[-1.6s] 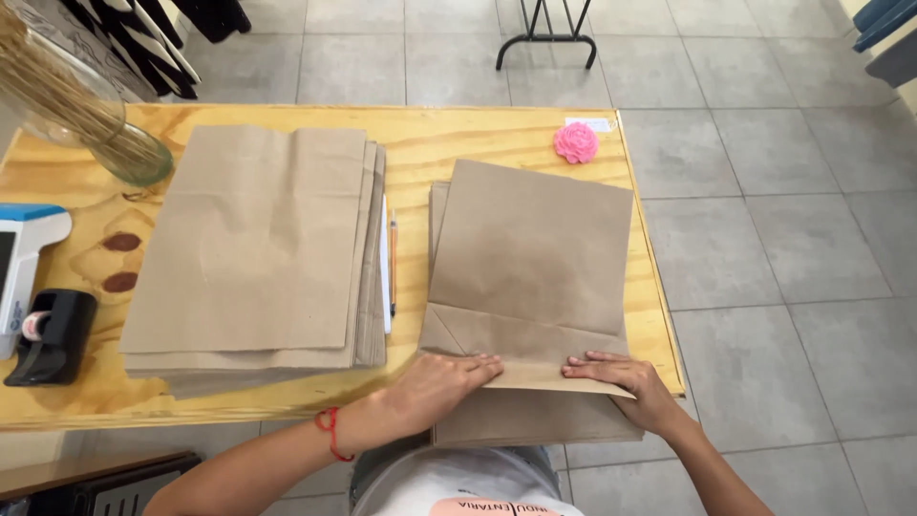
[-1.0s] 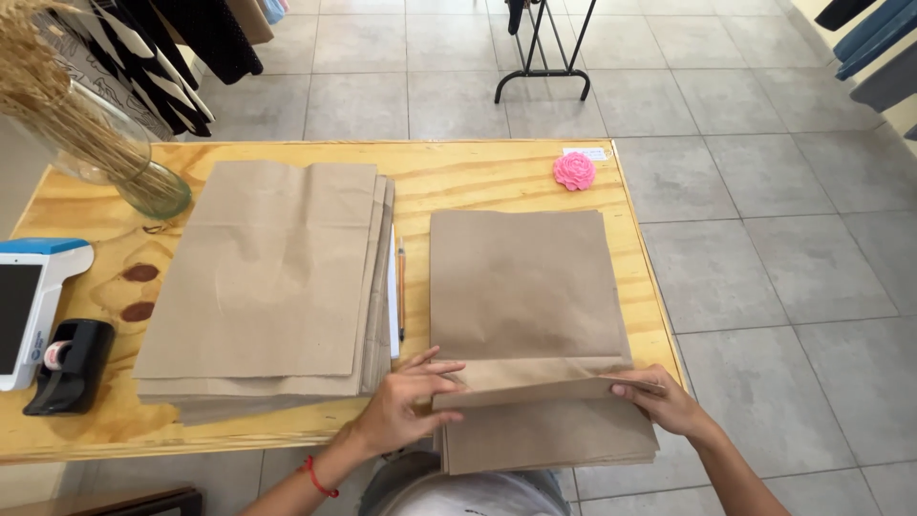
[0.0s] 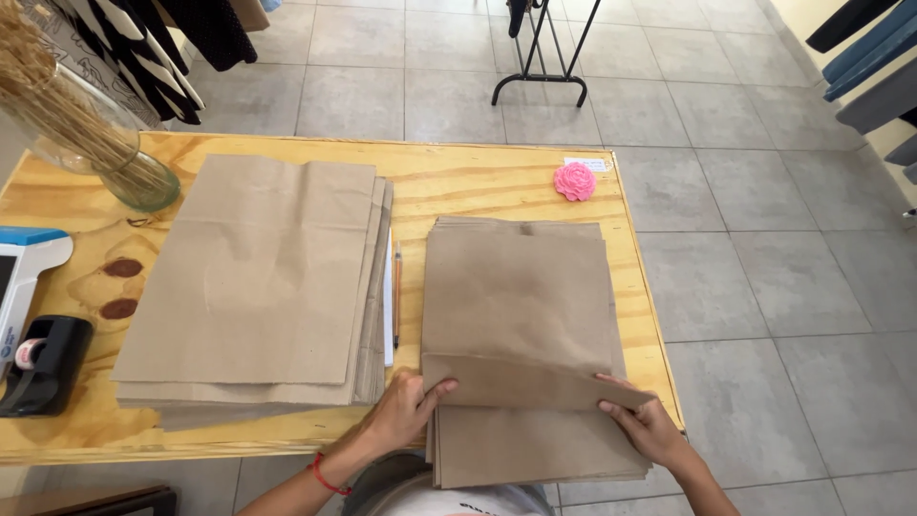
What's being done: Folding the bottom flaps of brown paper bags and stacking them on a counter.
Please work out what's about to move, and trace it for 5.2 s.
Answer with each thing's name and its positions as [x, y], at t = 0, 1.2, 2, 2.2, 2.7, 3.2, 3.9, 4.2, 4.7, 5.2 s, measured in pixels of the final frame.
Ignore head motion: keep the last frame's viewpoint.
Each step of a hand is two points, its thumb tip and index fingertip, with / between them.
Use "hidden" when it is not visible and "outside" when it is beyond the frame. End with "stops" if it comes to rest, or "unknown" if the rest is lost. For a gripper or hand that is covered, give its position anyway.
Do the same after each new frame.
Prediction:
brown paper bag: [521, 322] [520, 322] [521, 297] [528, 298] [515, 307] [510, 300] [526, 330] [530, 333] [529, 315] [529, 311]
left hand: [454, 384]/[408, 406] [448, 427]/[470, 403] [485, 411]/[516, 392] [494, 399]/[522, 384] [463, 418]/[497, 400] [451, 377]/[458, 379] [455, 415]/[468, 414] [452, 409]/[466, 404] [446, 370]/[446, 370] [444, 356]/[421, 398]
right hand: [604, 403]/[600, 401] [575, 450]/[558, 408] [548, 412]/[526, 400] [546, 408]/[533, 380] [552, 427]/[526, 401] [573, 393]/[563, 389] [599, 441]/[588, 425] [593, 445]/[576, 420] [618, 398]/[615, 425] [625, 370]/[618, 385]

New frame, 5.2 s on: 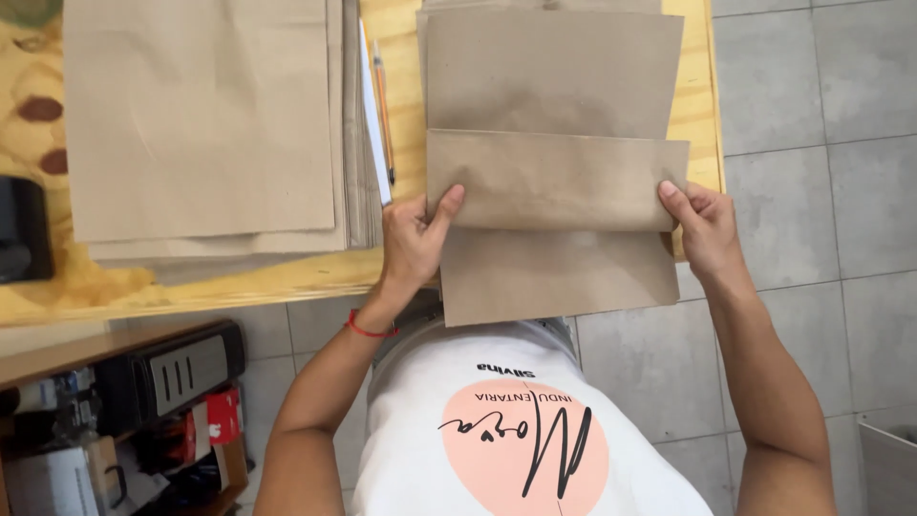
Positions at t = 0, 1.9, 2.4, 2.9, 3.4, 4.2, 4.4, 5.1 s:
brown paper bag: [553, 126] [732, 183] [545, 181] [531, 172] [495, 125] [443, 140] stops
brown paper bag: [201, 93] [201, 93] [201, 93] [201, 93] [201, 93] [201, 93] [201, 93] [261, 60]
stack of brown paper bags: [556, 272] [556, 272] [556, 272] [541, 184] [496, 139] [462, 158] stops
left hand: [451, 191]/[429, 240] [476, 126]/[534, 41] [478, 228]/[432, 142] [552, 306]/[590, 282] [527, 260]/[558, 236] [392, 330]/[385, 293] [304, 346]/[305, 314] [132, 176]/[149, 146]

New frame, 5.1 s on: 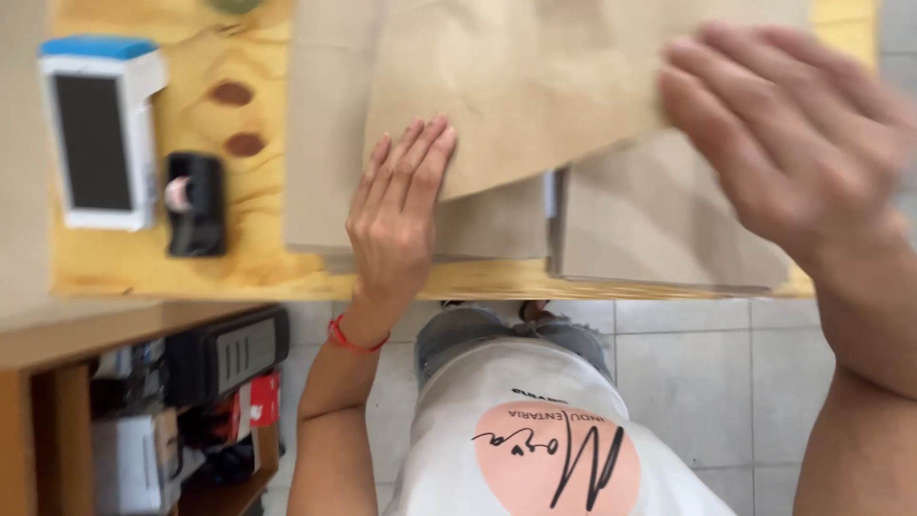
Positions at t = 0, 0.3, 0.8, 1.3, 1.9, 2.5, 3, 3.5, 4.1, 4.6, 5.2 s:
brown paper bag: [552, 64] [712, 124] [729, 120] [710, 109] [694, 126] [695, 124] [688, 111] [737, 117] [681, 150] [692, 155] [687, 192]
left hand: [436, 162]/[452, 135] [642, 233]/[668, 218] [668, 222]/[687, 210] outside [687, 262]/[721, 235] [656, 254]/[687, 232] [618, 221]/[638, 217] [700, 240]/[704, 234] [622, 227]/[618, 223] [637, 211]/[620, 212] [630, 263]/[650, 262]
right hand: [669, 95]/[666, 83] [820, 265]/[806, 257] outside/[852, 210] unknown

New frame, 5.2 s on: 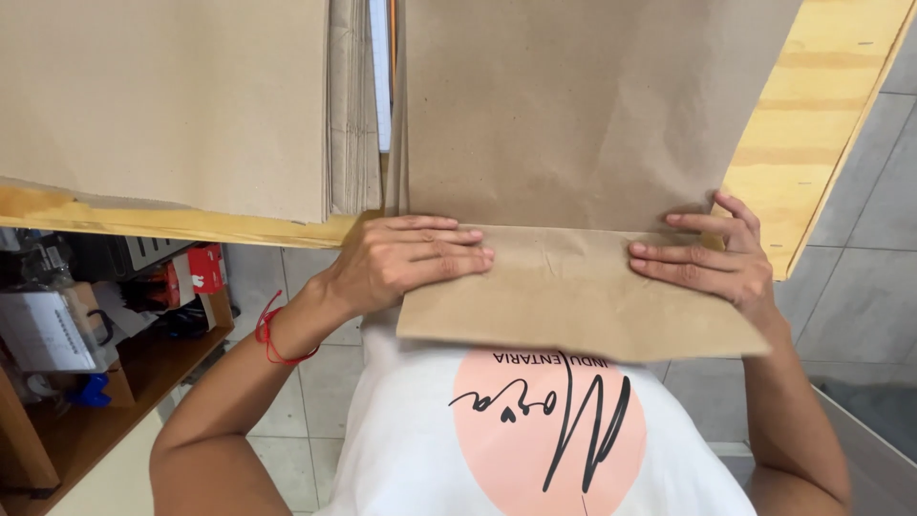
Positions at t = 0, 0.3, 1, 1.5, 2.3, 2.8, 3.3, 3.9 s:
brown paper bag: [573, 158] [582, 144] [581, 183] [589, 198] [595, 253] [606, 244] [597, 62] [612, 52]
left hand: [460, 261]/[488, 261] [462, 231]/[485, 229] [469, 225]/[484, 231] [456, 221]/[472, 217] [473, 238]/[496, 225] [473, 192]/[463, 197] [454, 126]/[416, 109] [480, 79]/outside
right hand: [656, 254]/[636, 258] [694, 251]/[663, 246] [698, 243]/[653, 226] [698, 245]/[665, 231] [695, 261]/[666, 218] [761, 178]/[754, 181] [714, 147]/[755, 186] [766, 43]/[759, 23]

